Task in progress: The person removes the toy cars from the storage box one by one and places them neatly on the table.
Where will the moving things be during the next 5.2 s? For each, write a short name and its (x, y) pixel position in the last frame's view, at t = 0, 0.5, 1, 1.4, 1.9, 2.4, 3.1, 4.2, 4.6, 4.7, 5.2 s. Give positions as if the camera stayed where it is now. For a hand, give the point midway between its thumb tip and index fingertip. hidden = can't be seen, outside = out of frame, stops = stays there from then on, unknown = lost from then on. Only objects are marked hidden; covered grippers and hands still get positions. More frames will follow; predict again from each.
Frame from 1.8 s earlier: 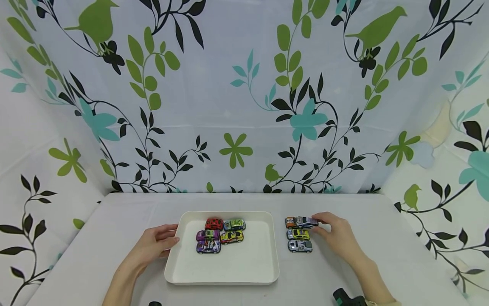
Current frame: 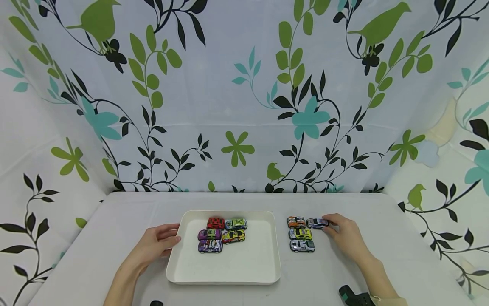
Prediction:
right hand: (319, 222) (320, 222) (317, 218) (309, 219) (298, 223) (283, 225) (252, 224) (232, 235) (234, 236) stops

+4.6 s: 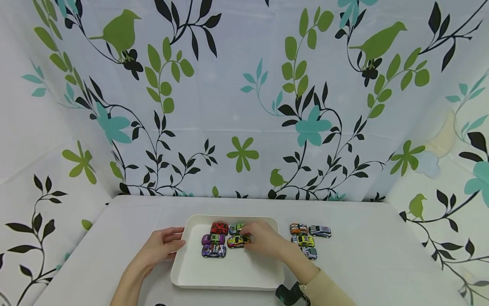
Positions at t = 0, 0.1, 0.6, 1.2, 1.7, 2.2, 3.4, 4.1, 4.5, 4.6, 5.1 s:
yellow and red toy car: (239, 241) (239, 241) (240, 242) (243, 242) (245, 241) (252, 239) (275, 235) (295, 233) (307, 234) (309, 234) (319, 236)
right hand: (238, 240) (238, 240) (239, 242) (243, 242) (246, 241) (252, 239) (275, 236) (295, 234) (307, 234) (310, 234) (321, 235)

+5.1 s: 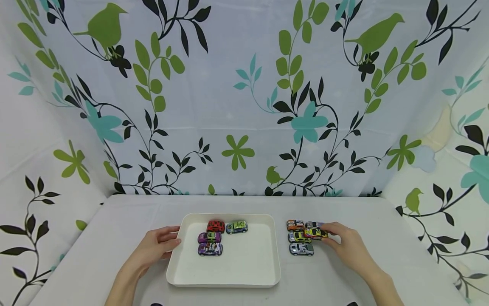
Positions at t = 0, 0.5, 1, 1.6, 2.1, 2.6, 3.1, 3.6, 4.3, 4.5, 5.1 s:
right hand: (317, 232) (324, 233) (323, 236) (323, 238) (323, 238) (324, 237) (316, 233) (293, 227) (262, 225) (256, 224) (243, 224)

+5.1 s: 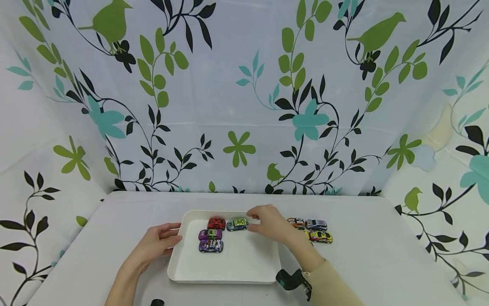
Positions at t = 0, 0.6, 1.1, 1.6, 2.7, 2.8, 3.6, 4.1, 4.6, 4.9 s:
green and blue toy car: (238, 224) (237, 225) (238, 225) (239, 226) (244, 225) (245, 224) (253, 224) (265, 224) (285, 225) (295, 227)
right hand: (244, 221) (237, 224) (237, 225) (239, 227) (244, 224) (245, 224) (254, 223) (267, 224) (286, 226) (296, 229)

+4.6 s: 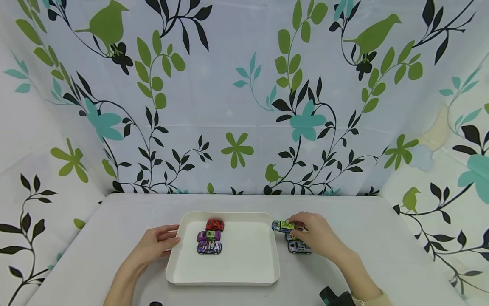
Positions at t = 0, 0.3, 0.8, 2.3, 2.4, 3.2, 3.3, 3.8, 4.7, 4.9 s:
green and blue toy car: (283, 226) (293, 227) (306, 235) (324, 246) stops
right hand: (284, 227) (294, 229) (310, 237) (326, 246) (326, 246) (327, 247) (327, 247) (318, 238) (254, 229) (238, 232)

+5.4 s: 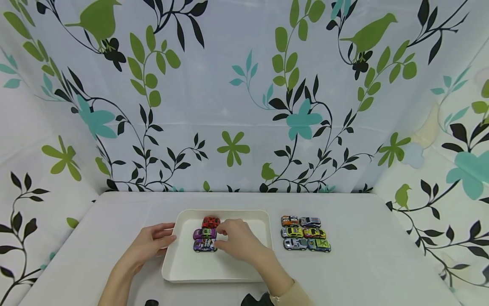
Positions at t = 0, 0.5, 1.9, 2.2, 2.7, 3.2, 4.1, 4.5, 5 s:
purple and white toy car: (206, 245) (206, 245) (217, 245) (221, 244) (230, 238) (244, 231) (271, 223) (283, 222) (293, 221)
right hand: (211, 239) (207, 245) (219, 243) (224, 242) (233, 236) (246, 230) (273, 223) (285, 222) (299, 220)

